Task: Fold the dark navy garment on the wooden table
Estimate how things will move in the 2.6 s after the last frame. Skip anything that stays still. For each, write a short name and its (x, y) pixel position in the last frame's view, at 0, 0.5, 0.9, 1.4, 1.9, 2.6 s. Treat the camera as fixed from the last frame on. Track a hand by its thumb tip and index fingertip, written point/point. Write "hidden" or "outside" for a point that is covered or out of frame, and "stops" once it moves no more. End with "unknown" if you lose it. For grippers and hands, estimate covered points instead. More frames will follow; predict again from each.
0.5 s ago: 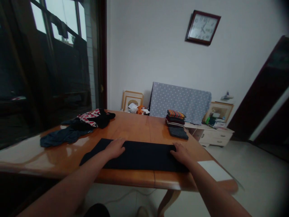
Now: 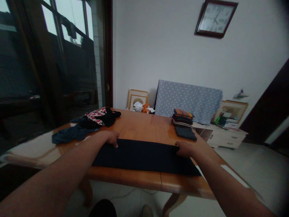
dark navy garment: (145, 156) (147, 145) (146, 144) (146, 155) (144, 155) (138, 156)
left hand: (116, 147)/(118, 141) (118, 135)/(119, 133) (112, 142)/(118, 138) (111, 155)/(107, 153) unknown

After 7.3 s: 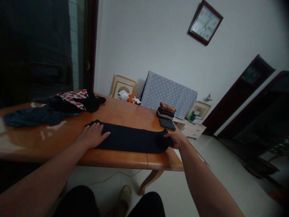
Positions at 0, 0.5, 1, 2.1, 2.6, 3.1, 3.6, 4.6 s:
dark navy garment: (132, 139) (124, 139) (123, 140) (126, 139) (124, 136) (123, 136) (123, 137) (120, 138)
left hand: (110, 133)/(103, 126) (110, 133)/(103, 126) (109, 133)/(103, 126) (122, 135)/(122, 136) (146, 144)/(140, 145) (141, 146)/(137, 149) (139, 149)/(140, 145) (138, 150)/(139, 147)
right hand: (165, 137)/(165, 135) (146, 139)/(146, 136) (143, 137)/(144, 137) (164, 144)/(162, 142) (163, 147)/(162, 145) (158, 146)/(156, 146) (157, 147)/(155, 145) (151, 137)/(153, 138)

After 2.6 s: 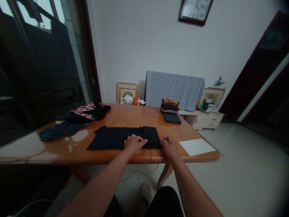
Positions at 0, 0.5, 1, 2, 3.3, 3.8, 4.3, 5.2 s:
dark navy garment: (126, 136) (125, 136) (125, 137) (123, 138) (112, 140) (114, 139) stops
left hand: (146, 140)/(142, 143) (142, 142)/(140, 146) (141, 146)/(142, 142) (139, 147)/(141, 144) (112, 149)/(116, 149) (116, 146)/(123, 141) (115, 148)/(121, 144) (117, 143)/(122, 139)
right hand: (165, 140)/(164, 139) (159, 141)/(158, 141) (159, 142)/(157, 140) (152, 133)/(154, 134) (130, 127)/(132, 130) (140, 136)/(141, 139) (138, 136)/(140, 139) (137, 145)/(135, 140)

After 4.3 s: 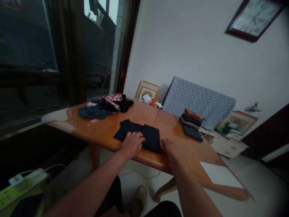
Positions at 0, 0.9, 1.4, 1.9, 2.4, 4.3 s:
right hand: (162, 139)/(163, 143) (159, 148)/(157, 142) (159, 150)/(156, 145) (159, 151)/(157, 145) (169, 147)/(165, 144) (160, 147)/(158, 145)

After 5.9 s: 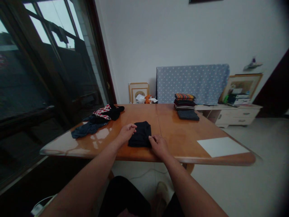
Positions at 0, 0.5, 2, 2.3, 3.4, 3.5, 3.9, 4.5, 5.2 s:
left hand: (135, 129)/(137, 128) (132, 143)/(132, 138) (131, 143)/(132, 140) (132, 143)/(132, 140) (142, 141)/(143, 135) (142, 141)/(143, 135) (143, 144)/(145, 138) (144, 144)/(146, 138) (140, 137)/(141, 133)
right hand: (150, 137)/(150, 141) (144, 134)/(146, 139) (142, 143)/(142, 134) (145, 140)/(142, 138) (147, 131)/(146, 128) (144, 129)/(145, 125) (146, 133)/(146, 129) (148, 134)/(151, 137) (145, 129)/(144, 131)

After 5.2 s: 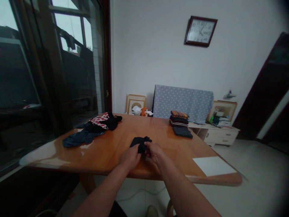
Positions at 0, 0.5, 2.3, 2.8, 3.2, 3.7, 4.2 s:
dark navy garment: (141, 145) (143, 152) (139, 146) (144, 149) (140, 151) (142, 156) (142, 157)
right hand: (147, 143)/(146, 145) (164, 142)/(150, 146) (166, 146)/(159, 148) (165, 147)/(160, 149) (164, 147)/(159, 149) (156, 150)/(156, 150) (146, 154)/(149, 156)

